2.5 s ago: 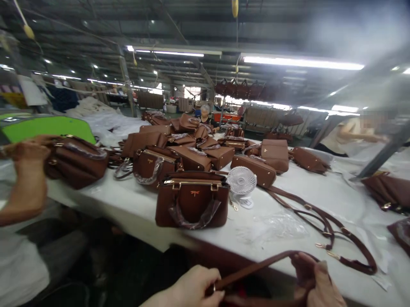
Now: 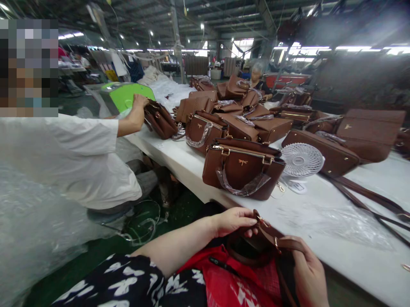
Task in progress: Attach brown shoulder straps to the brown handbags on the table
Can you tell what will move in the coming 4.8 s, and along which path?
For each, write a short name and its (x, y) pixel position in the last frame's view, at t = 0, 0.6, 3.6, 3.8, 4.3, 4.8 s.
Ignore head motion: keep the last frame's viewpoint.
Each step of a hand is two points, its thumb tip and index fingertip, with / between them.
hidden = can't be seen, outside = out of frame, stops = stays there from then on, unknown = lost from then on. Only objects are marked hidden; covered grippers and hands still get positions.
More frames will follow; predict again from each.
brown shoulder strap with gold hardware: (269, 236) (266, 246) (283, 271) (284, 273) (291, 258) (276, 264)
left hand: (259, 227)/(264, 228) (254, 233)/(258, 233) (239, 265)/(239, 257) (256, 287)/(257, 276) (290, 279)/(285, 265) (287, 274)/(276, 272)
right hand: (288, 244)/(281, 244) (283, 247)/(274, 247) (320, 267)/(311, 262) (304, 254)/(291, 252) (299, 249)/(286, 241) (279, 261)/(271, 235)

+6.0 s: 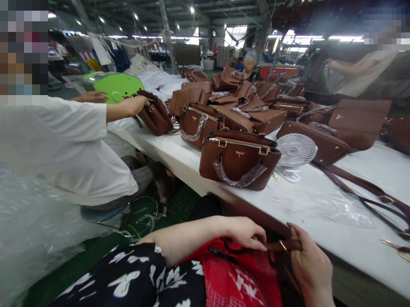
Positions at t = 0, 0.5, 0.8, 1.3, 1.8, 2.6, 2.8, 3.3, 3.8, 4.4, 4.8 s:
brown shoulder strap with gold hardware: (277, 246) (286, 246) (286, 244) (293, 245) (293, 247) (299, 249) (288, 246) (268, 224) (268, 233) (268, 236) (278, 238)
left hand: (267, 255)/(265, 248) (278, 256)/(279, 248) (277, 254)/(270, 241) (251, 244)/(252, 233) (289, 258)/(279, 254) (268, 239)/(261, 248) (288, 267)/(282, 259) (273, 215)/(268, 223) (274, 219)/(272, 234) (255, 234)/(256, 235) (261, 234)/(249, 237)
right hand: (291, 233)/(288, 224) (301, 230)/(295, 228) (307, 232)/(301, 229) (330, 239)/(324, 235) (304, 231)/(299, 231) (334, 236)/(333, 236) (303, 224)/(297, 225) (281, 233)/(272, 236) (299, 262)/(298, 259) (300, 232)/(292, 229) (315, 234)/(304, 231)

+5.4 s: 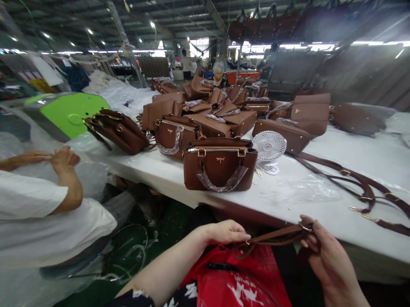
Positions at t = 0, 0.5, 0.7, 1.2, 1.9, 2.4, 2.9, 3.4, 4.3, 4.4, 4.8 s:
brown shoulder strap with gold hardware: (275, 235) (278, 233) (275, 231) (266, 250) (269, 234) (265, 236) (264, 211) (239, 172) (224, 143) (221, 142) (208, 147)
left hand: (251, 239)/(242, 246) (240, 233)/(227, 242) (235, 227)/(224, 237) (237, 243)/(232, 244) (242, 227)/(241, 239) (232, 226)/(229, 234) (224, 211)/(229, 215) (207, 184)/(209, 194) (191, 145)/(189, 149) (186, 143)/(188, 148) (180, 144)/(180, 151)
right hand: (311, 220)/(301, 217) (324, 220)/(320, 217) (322, 221)/(320, 221) (292, 251)/(290, 241) (295, 239)/(294, 237) (294, 242)/(292, 239) (290, 200)/(288, 197) (265, 164)/(266, 158) (247, 146)/(251, 149) (242, 140)/(247, 142) (185, 148)/(182, 147)

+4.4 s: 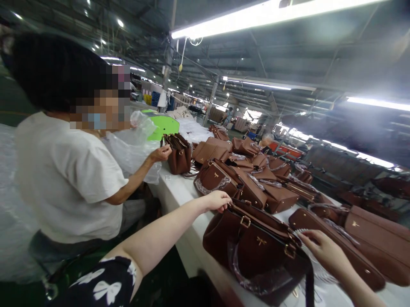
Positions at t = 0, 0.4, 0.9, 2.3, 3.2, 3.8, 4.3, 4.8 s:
brown shoulder strap with gold hardware: (269, 222) (255, 219) (250, 215) (256, 213) (296, 243) (294, 240) (289, 240) (306, 259)
left hand: (235, 201)/(232, 205) (228, 198)/(225, 205) (219, 199)/(220, 202) (221, 203)/(221, 207) (286, 244)/(291, 245) (300, 237)/(289, 241) (277, 235)/(274, 234) outside
right hand: (295, 234)/(298, 238) (231, 206)/(227, 202) (226, 201)/(224, 205) (249, 210)/(248, 210) (300, 251)/(290, 240) (305, 247)/(293, 237) (306, 255)/(298, 244) outside

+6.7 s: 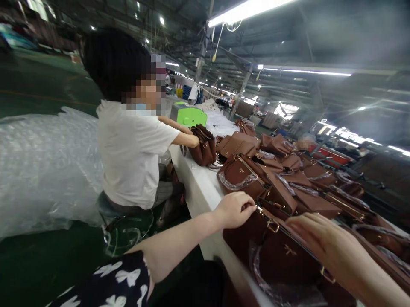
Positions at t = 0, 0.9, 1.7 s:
brown shoulder strap with gold hardware: (288, 225) (275, 206) (270, 202)
left hand: (255, 209)/(254, 209) (258, 205)/(255, 206) (251, 200)/(252, 200)
right hand: (292, 228)/(284, 227) (274, 200)/(274, 206) (268, 201)/(266, 206)

